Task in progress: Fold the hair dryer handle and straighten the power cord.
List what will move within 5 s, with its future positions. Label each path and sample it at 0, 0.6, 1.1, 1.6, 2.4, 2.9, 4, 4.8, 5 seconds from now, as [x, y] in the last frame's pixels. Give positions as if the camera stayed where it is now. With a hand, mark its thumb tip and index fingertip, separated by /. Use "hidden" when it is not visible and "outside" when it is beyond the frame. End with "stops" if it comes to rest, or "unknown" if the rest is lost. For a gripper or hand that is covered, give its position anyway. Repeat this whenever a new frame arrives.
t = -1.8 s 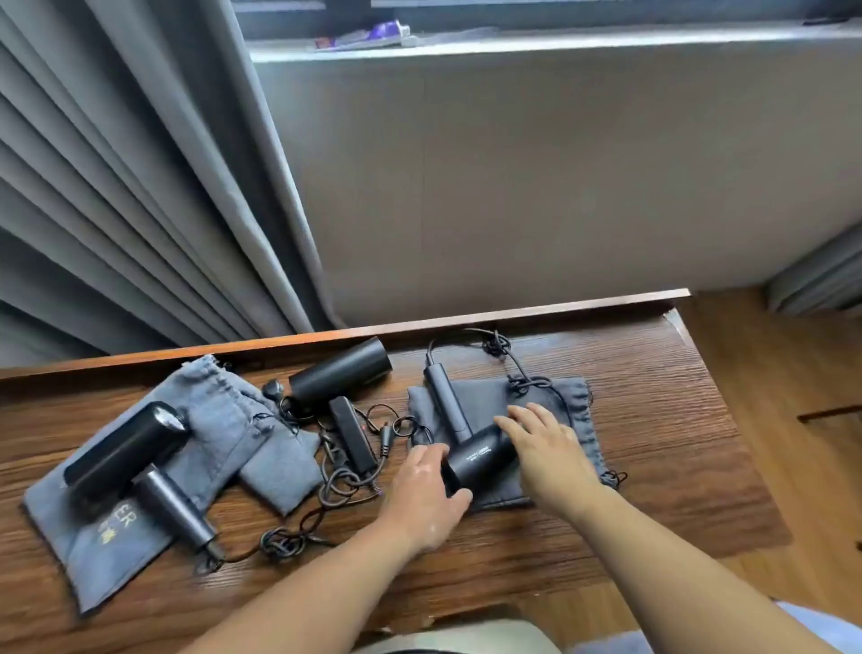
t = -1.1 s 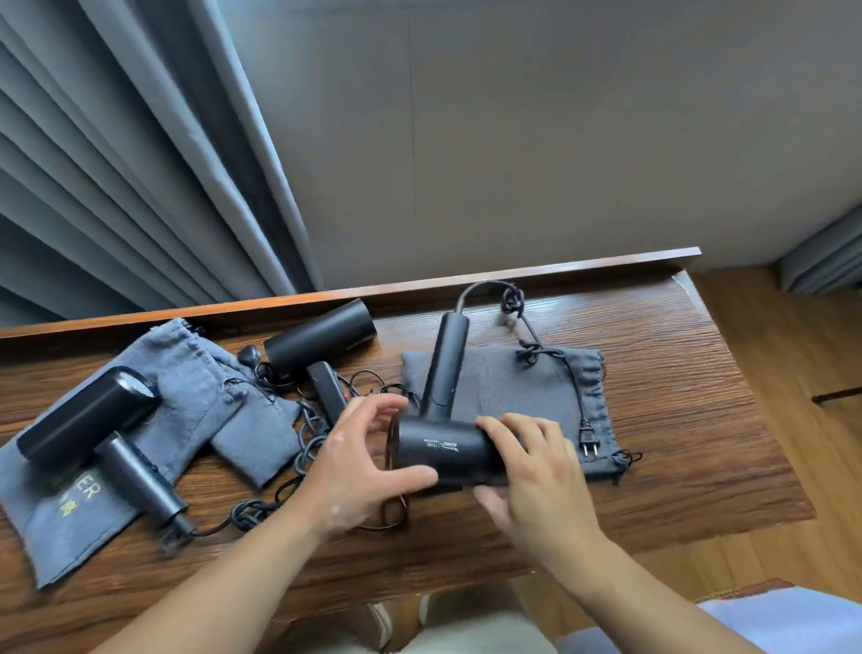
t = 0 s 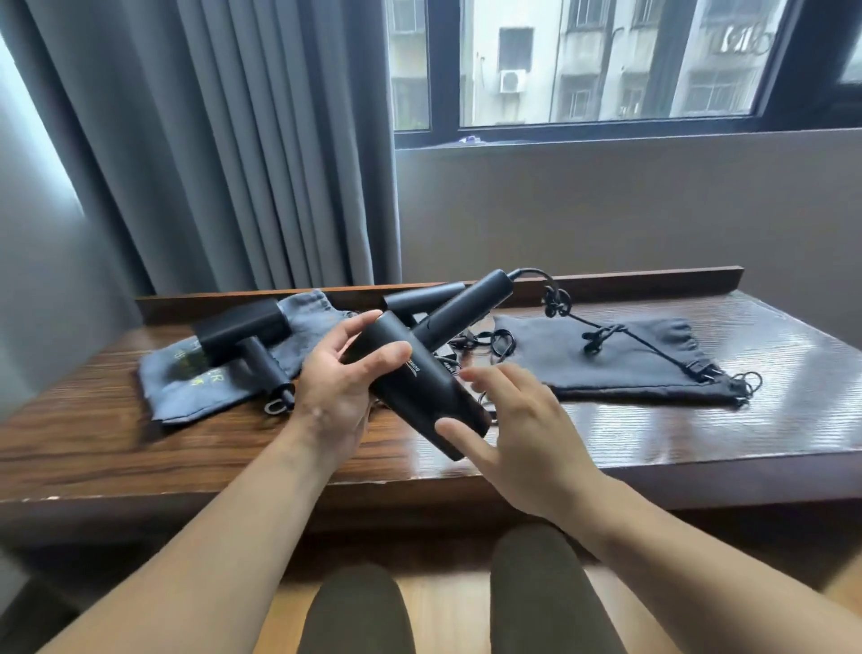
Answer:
black folding hair dryer: [419, 378] [381, 328] [395, 301] [425, 343] [403, 395] [403, 401] [416, 399] stops
black hair dryer power cord: [589, 326] [593, 319] [596, 313] [590, 321] [583, 343] [551, 315] [475, 294] [466, 319] [466, 321]
left hand: [408, 350]/[390, 315] [376, 295]/[364, 266] [372, 261]/[364, 259] [388, 308]/[370, 280] [406, 354]/[421, 343] [405, 362]/[414, 353] [438, 268]/[447, 260] [448, 280]/[458, 274] [442, 279]/[451, 273]
right hand: [442, 423]/[458, 381] [453, 299]/[463, 302] [453, 274]/[468, 294] [442, 315]/[462, 327] [622, 351]/[595, 326] [548, 291]/[540, 286] [499, 322]/[504, 301] [483, 288]/[494, 271] [510, 276]/[507, 261]

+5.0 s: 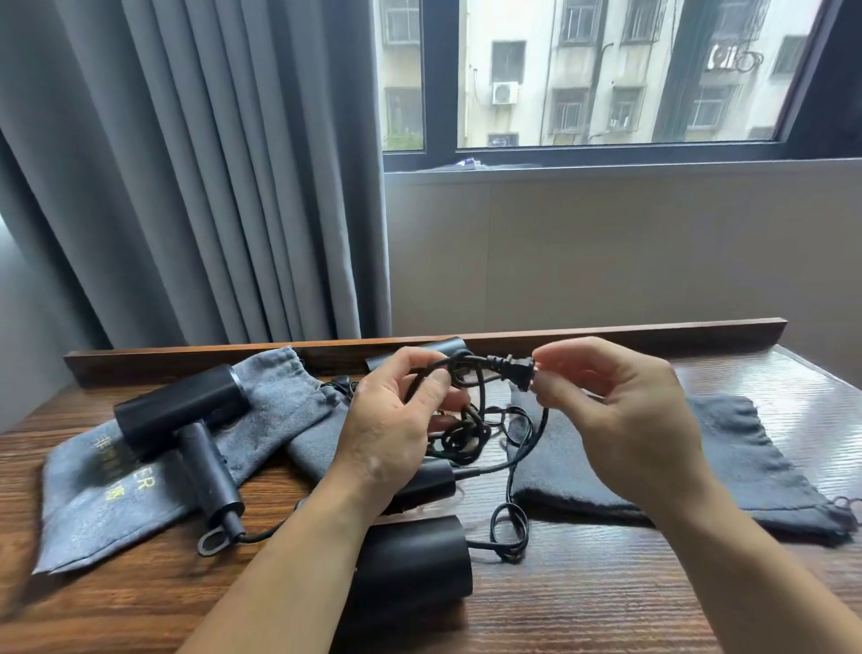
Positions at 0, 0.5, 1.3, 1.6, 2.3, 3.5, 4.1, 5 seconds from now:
black hair dryer power cord: [471, 418] [508, 438] [505, 438] [523, 416] [486, 381] [476, 462] [477, 456] [475, 455]
left hand: [442, 371]/[453, 366] [472, 402]/[489, 387] [475, 392]/[472, 378] [424, 362]/[403, 350] [504, 402]/[478, 375] [436, 377]/[450, 386] [418, 370]/[422, 389] [412, 372]/[417, 385]
right hand: [536, 378]/[534, 362] [508, 391]/[511, 381] [482, 397]/[483, 385] [526, 357]/[521, 339] [487, 313]/[489, 310] [477, 395]/[467, 384] [489, 381]/[487, 375] [486, 361]/[481, 371]

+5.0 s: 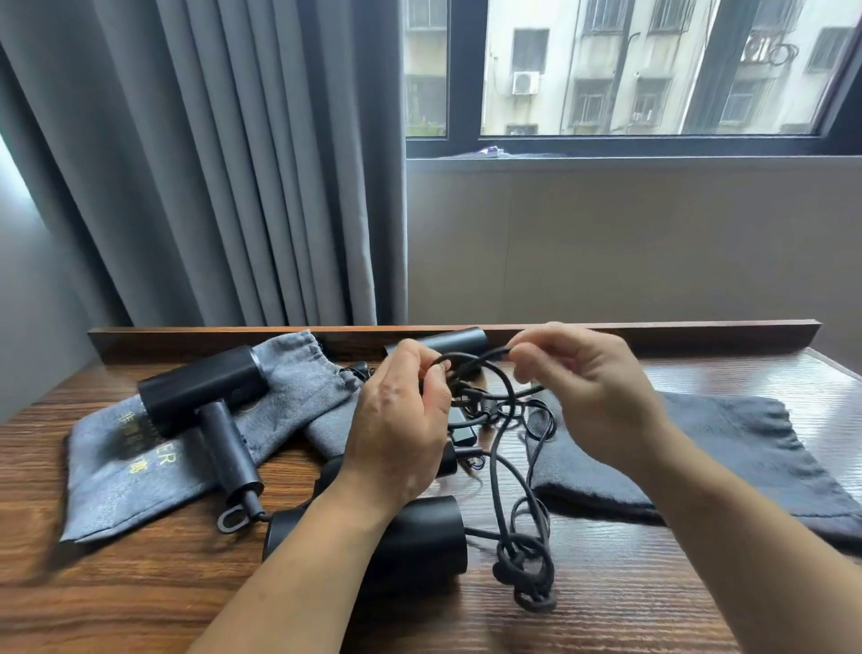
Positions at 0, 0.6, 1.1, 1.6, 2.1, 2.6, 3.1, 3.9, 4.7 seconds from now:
black hair dryer power cord: [500, 445] [489, 442] [508, 446] [501, 447] [509, 456] [516, 461] [517, 463] [503, 458] [495, 464]
left hand: [438, 358]/[441, 372] [417, 347]/[428, 348] [460, 383]/[441, 379] [453, 374]/[458, 344] [464, 382]/[467, 348] [471, 388]/[475, 364] [482, 399]/[477, 371] [461, 381]/[454, 362] [437, 365]/[445, 346]
right hand: [514, 350]/[509, 360] [570, 311]/[564, 325] [533, 340]/[523, 335] [505, 382]/[484, 350] [469, 371]/[470, 362] [474, 383]/[478, 372] [479, 383]/[478, 381] [519, 387]/[516, 385] [490, 396]/[465, 358]

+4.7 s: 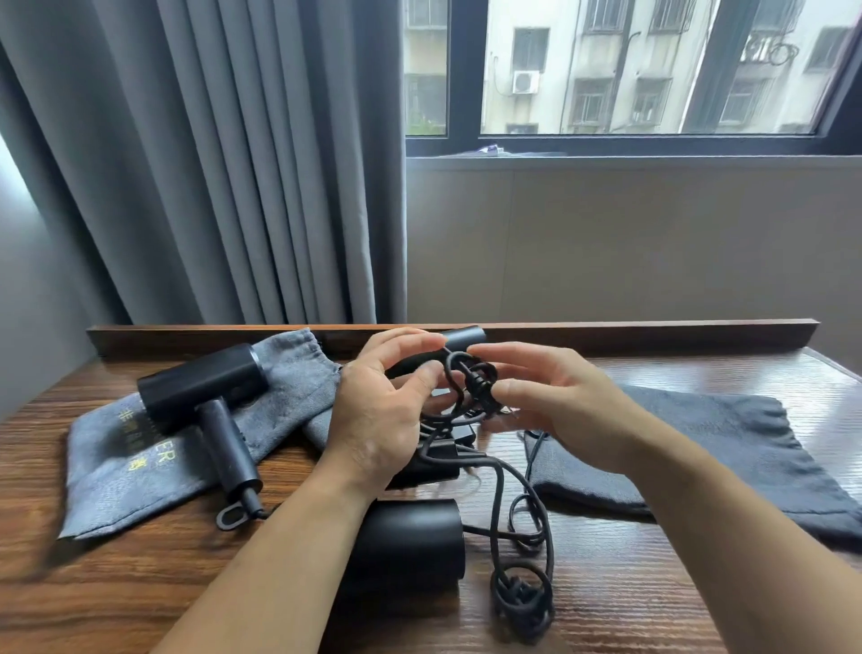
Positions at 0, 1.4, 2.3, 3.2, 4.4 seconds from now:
black hair dryer power cord: [494, 461] [486, 453] [488, 444] [450, 437] [471, 448]
left hand: [437, 362]/[445, 343] [428, 338]/[461, 344] [432, 343]/[453, 320] [424, 342]/[423, 317] [387, 335]/[415, 349]
right hand: [490, 393]/[465, 355] [477, 346]/[459, 319] [484, 343]/[487, 354] [468, 368]/[474, 360] [469, 360]/[477, 361]

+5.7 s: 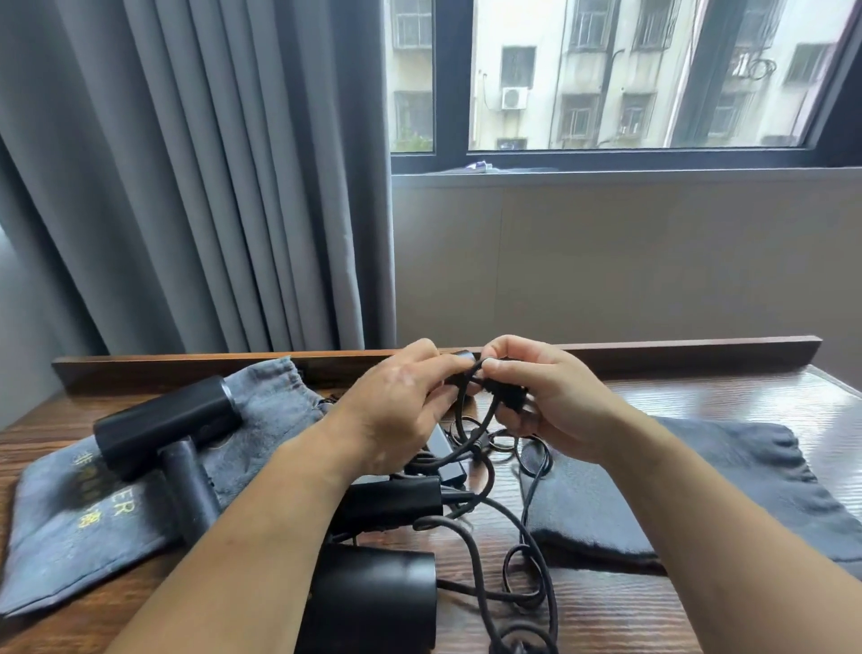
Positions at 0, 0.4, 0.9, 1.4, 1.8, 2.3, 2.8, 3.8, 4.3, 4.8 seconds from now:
black hair dryer power cord: [480, 465] [474, 479] [481, 495] [505, 617] [548, 407] [503, 344] [503, 366] [499, 390] [493, 397] [498, 387]
left hand: [452, 384]/[475, 362] [442, 377]/[443, 386] [385, 399]/[385, 351] [489, 619]/[493, 560] [451, 381]/[457, 389] [427, 333]/[436, 343] [456, 366]/[465, 374] [500, 406]/[499, 388] [483, 391]/[480, 388] [457, 384]/[466, 372]
right hand: [480, 367]/[488, 371] [489, 376]/[496, 380] [501, 395]/[498, 384] outside/[472, 588] [572, 369]/[551, 389] [486, 360]/[484, 332] [501, 364]/[487, 360] [508, 326]/[473, 395] [495, 389]/[478, 366] [508, 353]/[511, 362]

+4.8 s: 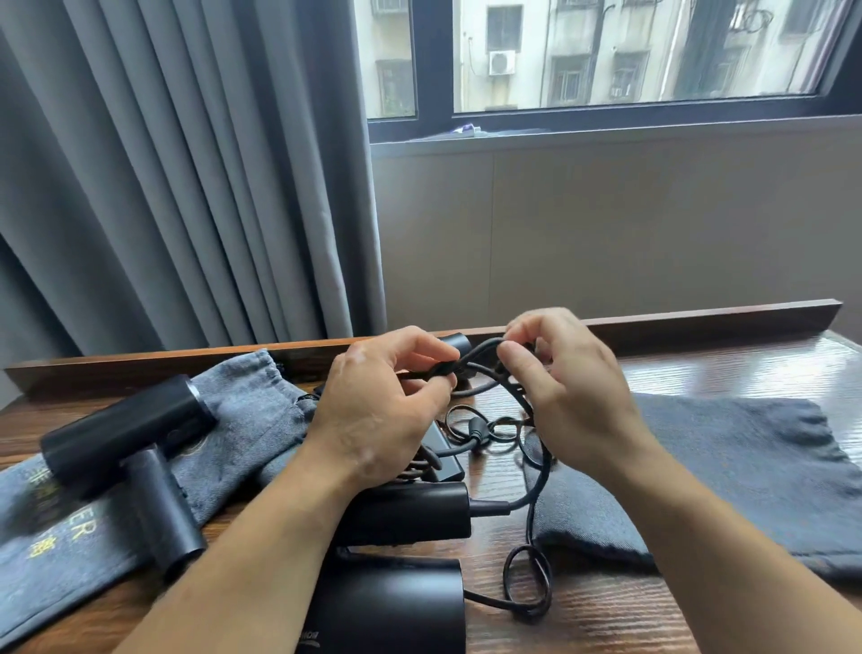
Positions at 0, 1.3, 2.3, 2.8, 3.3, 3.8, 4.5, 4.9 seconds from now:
black hair dryer power cord: [496, 378] [502, 395] [489, 366] [446, 402] [481, 359] [505, 375] [521, 390] [533, 371]
left hand: [448, 376]/[458, 362] [429, 345]/[434, 356] [396, 322]/[408, 338] [411, 326]/[420, 339] [371, 302]/[385, 309] [429, 314]/[443, 321] [454, 329]/[466, 348] [447, 323]/[458, 347]
right hand: [505, 337]/[509, 348] [532, 322]/[517, 327] [585, 282]/[585, 317] [494, 374]/[429, 359] [622, 203]/[602, 218] [564, 287]/[554, 282] [529, 323]/[519, 329] [602, 240]/[597, 238]

